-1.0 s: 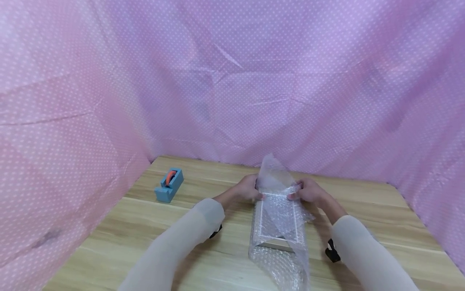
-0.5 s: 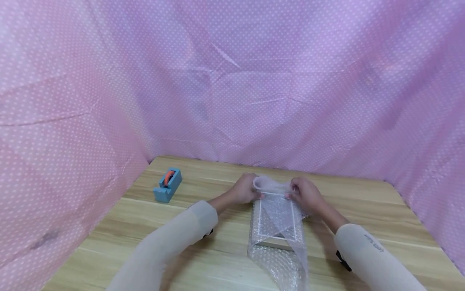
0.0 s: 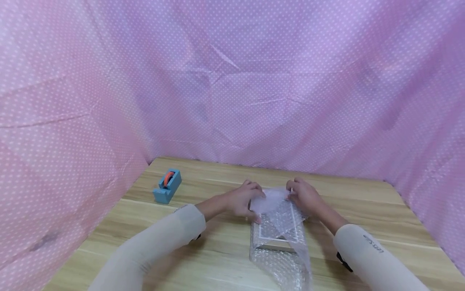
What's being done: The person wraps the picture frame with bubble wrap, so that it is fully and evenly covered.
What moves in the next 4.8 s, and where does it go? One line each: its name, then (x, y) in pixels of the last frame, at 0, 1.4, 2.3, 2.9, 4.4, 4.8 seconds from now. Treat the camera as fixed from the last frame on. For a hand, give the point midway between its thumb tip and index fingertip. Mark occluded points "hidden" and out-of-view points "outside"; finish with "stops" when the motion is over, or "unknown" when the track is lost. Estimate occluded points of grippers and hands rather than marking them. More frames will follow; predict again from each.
picture frame: (278, 221) (277, 222) (276, 215) (275, 202) stops
bubble wrap sheet: (279, 229) (280, 230) (277, 225) (277, 211) (277, 199) (277, 198)
left hand: (263, 212) (259, 208) (263, 205) (264, 193) (269, 195) (269, 196)
right hand: (288, 196) (284, 209) (283, 202) (282, 188) (288, 212) (289, 205)

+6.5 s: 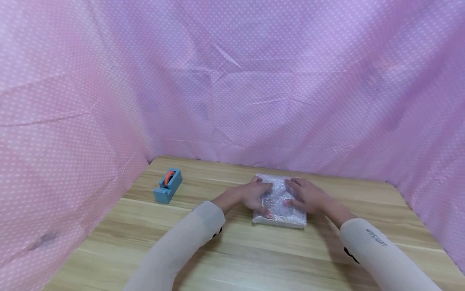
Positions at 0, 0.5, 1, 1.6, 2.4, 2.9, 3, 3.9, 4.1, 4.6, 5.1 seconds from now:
left hand: (271, 202) (277, 212) (278, 215) (278, 215) (270, 195) (229, 176) (220, 176) (155, 185) stops

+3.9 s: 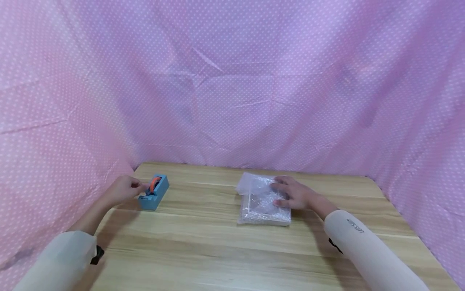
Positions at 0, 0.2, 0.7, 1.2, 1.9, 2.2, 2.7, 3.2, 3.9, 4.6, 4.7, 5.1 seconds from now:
strip of clear tape: hidden hidden hidden hidden hidden hidden hidden (148, 192) (145, 201) (144, 204) stops
left hand: (140, 193) (144, 193) (144, 193) (143, 192) (142, 193) (142, 193) (141, 194) (142, 197) (138, 212) (137, 215) stops

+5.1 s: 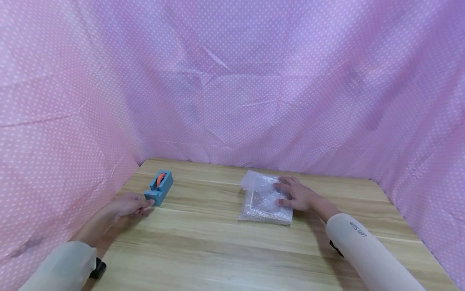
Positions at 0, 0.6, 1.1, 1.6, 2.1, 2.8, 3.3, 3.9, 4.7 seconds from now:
strip of clear tape: (151, 200) (152, 200) (152, 201) (152, 204) (154, 204) (182, 197) (219, 187) (258, 180) (262, 193)
left hand: (143, 210) (144, 211) (144, 212) (144, 213) (145, 215) (183, 208) (221, 199) (257, 190) (260, 198)

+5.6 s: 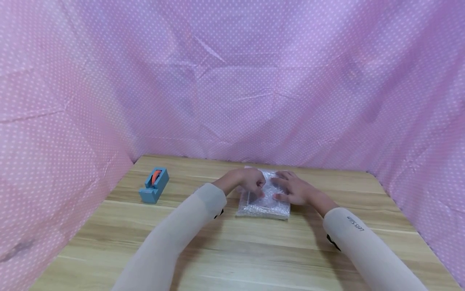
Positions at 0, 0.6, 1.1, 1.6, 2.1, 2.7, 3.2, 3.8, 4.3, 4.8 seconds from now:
strip of clear tape: (260, 192) (260, 194) (259, 195) (256, 190) (254, 183) hidden hidden hidden hidden hidden
left hand: (258, 194) (259, 197) (257, 197) (252, 190) (252, 184) (250, 186) (248, 182) (248, 194) (251, 202) (255, 203)

